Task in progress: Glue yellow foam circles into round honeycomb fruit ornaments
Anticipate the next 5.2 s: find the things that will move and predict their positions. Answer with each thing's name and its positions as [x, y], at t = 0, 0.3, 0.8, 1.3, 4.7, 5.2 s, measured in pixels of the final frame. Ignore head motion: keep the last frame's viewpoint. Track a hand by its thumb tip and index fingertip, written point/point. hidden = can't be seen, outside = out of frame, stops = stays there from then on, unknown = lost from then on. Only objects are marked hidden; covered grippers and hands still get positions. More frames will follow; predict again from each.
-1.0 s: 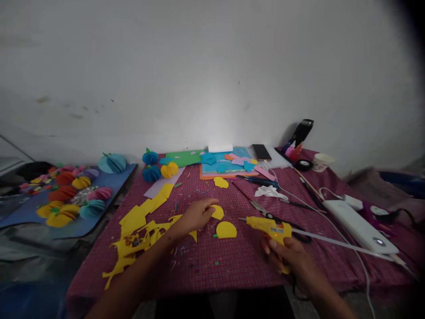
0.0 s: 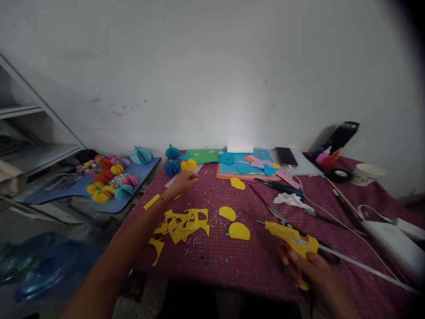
lavender foam sheet: [173, 182] [173, 182] [170, 183] [186, 176] hidden hidden
right hand: [287, 249]/[282, 263] [286, 248]/[281, 262] [285, 249]/[281, 261] [285, 250]/[282, 259] [285, 253]/[283, 262] [286, 252]/[281, 251]

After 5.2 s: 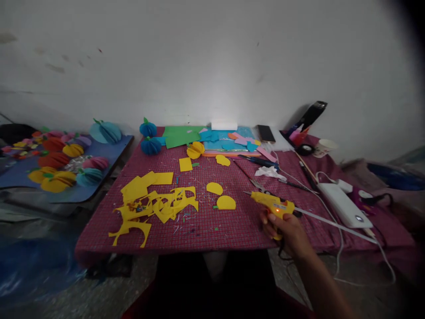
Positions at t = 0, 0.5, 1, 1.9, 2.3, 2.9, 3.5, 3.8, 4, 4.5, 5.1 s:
yellow hot glue gun: [274, 204] [273, 202] [270, 202] [239, 200] [243, 200] [239, 202] [240, 202] [241, 202] [241, 202] [239, 203] [237, 200]
right hand: [268, 214]/[263, 214] [269, 214]/[264, 215] [266, 212]/[266, 223] [240, 210]/[245, 215] [244, 210]/[250, 217] [241, 210]/[249, 218] [242, 212]/[244, 217] [243, 211]/[249, 219] [242, 211]/[246, 219] [240, 211]/[245, 219] [238, 209]/[241, 215]

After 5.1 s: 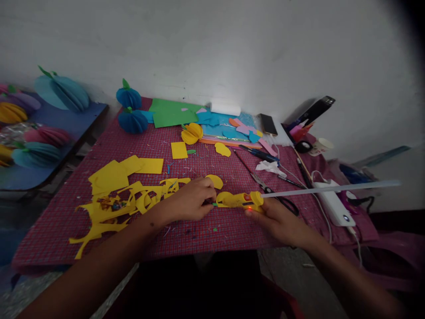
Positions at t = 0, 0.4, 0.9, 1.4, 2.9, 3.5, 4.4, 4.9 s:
yellow hot glue gun: [243, 199] [243, 197] [244, 194] [244, 199] [248, 192] [255, 193] [262, 201] [259, 201]
right hand: [245, 212]/[245, 217] [244, 208]/[238, 209] [245, 206]/[239, 204] [245, 209]/[246, 216] [247, 202]/[239, 199] [256, 204]/[253, 205] [263, 213]/[262, 217] unknown

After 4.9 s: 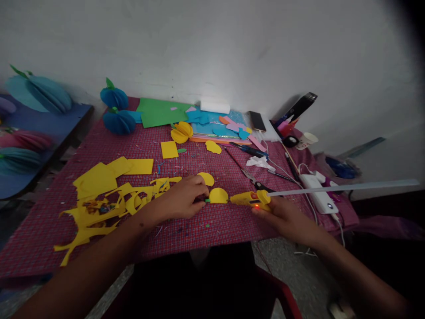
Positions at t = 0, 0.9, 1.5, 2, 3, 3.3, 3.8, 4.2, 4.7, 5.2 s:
yellow hot glue gun: [248, 194] [243, 195] [236, 195] [234, 195] [247, 196] [250, 197] [253, 197] [256, 191] [233, 191] [240, 185]

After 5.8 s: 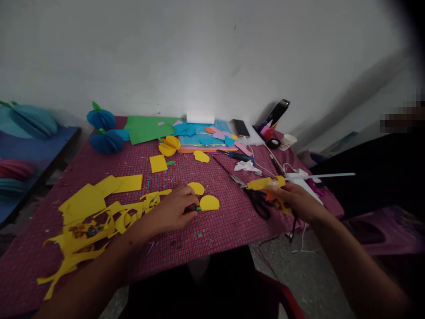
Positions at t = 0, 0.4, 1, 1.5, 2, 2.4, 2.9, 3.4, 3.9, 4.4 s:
yellow hot glue gun: [269, 186] [273, 193] [280, 197] stops
folded yellow foam circle: [197, 188] [197, 188] [201, 186] [210, 199] [210, 201] stops
left hand: [196, 211]/[197, 210] [187, 189]/[189, 187] [198, 188]/[193, 195] [208, 198]/[208, 199] [206, 199]/[207, 198] [205, 201]/[207, 198] stops
right hand: [270, 187]/[271, 198] [268, 190]/[270, 198] [267, 195]/[262, 197] [220, 199]/[219, 205] [221, 201]/[218, 206] [220, 201]/[219, 206] [219, 202]/[219, 207] [219, 202]/[219, 207] [219, 203]/[219, 206] [222, 200]/[221, 202]

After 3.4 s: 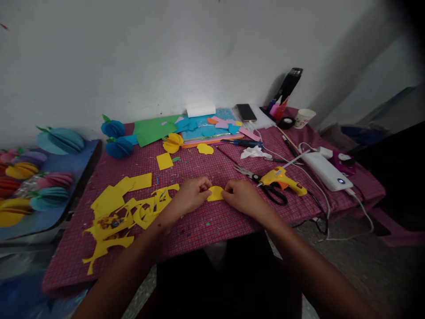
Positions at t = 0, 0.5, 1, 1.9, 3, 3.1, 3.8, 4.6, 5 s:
yellow hot glue gun: [282, 179] [282, 179] [282, 179] [282, 179] [282, 179] [282, 179] [278, 176] [231, 182] [216, 187]
left hand: [209, 192]/[211, 190] [208, 193]/[211, 192] [207, 192]/[210, 189] [211, 220]/[216, 197] [211, 220]/[218, 200] [210, 219]/[217, 199] [208, 216]/[212, 202] [202, 209]/[205, 203] [202, 209]/[206, 200]
right hand: [225, 191]/[225, 196] [225, 192]/[225, 196] [227, 189]/[226, 191] [224, 215]/[214, 196] [225, 214]/[216, 198] [224, 213]/[215, 199] [285, 184]/[280, 181] [240, 196]/[243, 196] [229, 198]/[227, 197]

